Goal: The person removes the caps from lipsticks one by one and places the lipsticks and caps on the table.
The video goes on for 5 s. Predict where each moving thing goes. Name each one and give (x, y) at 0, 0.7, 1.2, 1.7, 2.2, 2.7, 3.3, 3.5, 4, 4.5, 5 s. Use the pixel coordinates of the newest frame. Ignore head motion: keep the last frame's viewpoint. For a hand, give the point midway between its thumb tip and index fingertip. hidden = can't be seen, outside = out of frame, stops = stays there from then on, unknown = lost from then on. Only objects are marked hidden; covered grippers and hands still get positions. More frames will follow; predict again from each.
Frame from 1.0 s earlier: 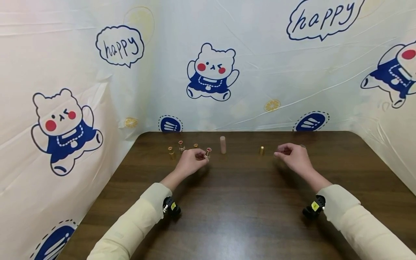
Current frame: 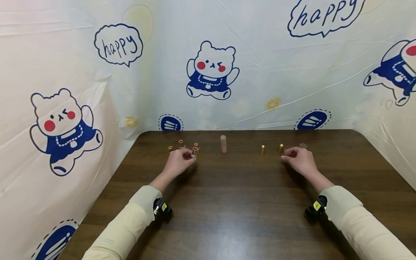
right hand: (279, 156) (279, 156) (279, 156) (279, 156) (279, 156) (280, 154) (277, 143) (271, 142) (250, 141) (234, 142) (225, 140)

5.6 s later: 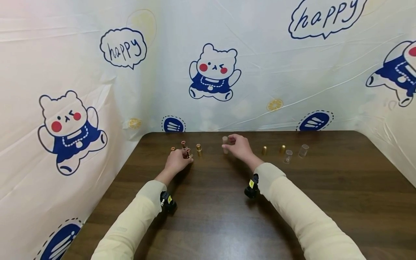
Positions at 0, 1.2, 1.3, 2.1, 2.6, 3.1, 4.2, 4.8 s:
slim pink lipstick: (226, 151) (225, 153) (225, 153) (234, 155) stops
frosted pink lipstick cap: (225, 142) (225, 145) (225, 145) (236, 146) (239, 147) stops
left hand: (185, 160) (185, 156) (185, 156) (188, 148) (192, 144) (206, 147) (228, 156) (230, 159)
right hand: (219, 141) (218, 144) (218, 144) (230, 144) (233, 145) (233, 145) (232, 148) (230, 150)

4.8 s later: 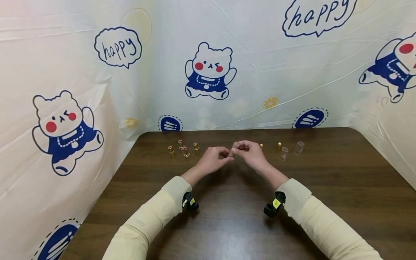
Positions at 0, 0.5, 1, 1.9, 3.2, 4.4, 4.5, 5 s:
slim pink lipstick: (230, 155) (230, 155) (229, 155) (229, 156) (224, 156) (220, 148) stops
frosted pink lipstick cap: (235, 147) (235, 148) (234, 148) (234, 149) (243, 144) (248, 148) (248, 148) (253, 149)
left hand: (227, 157) (227, 158) (226, 158) (225, 160) (218, 163) (215, 155) stops
right hand: (227, 148) (227, 149) (227, 149) (227, 150) (238, 143) (243, 146) (243, 146) (247, 148)

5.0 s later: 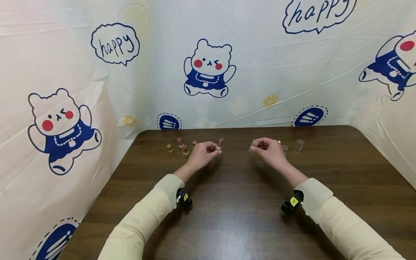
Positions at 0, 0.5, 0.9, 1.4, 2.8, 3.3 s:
frosted pink lipstick cap: (252, 147) (256, 149) (257, 151) (257, 154) (258, 157) hidden
right hand: (247, 146) (250, 149) (251, 153) (251, 156) (252, 159) unknown

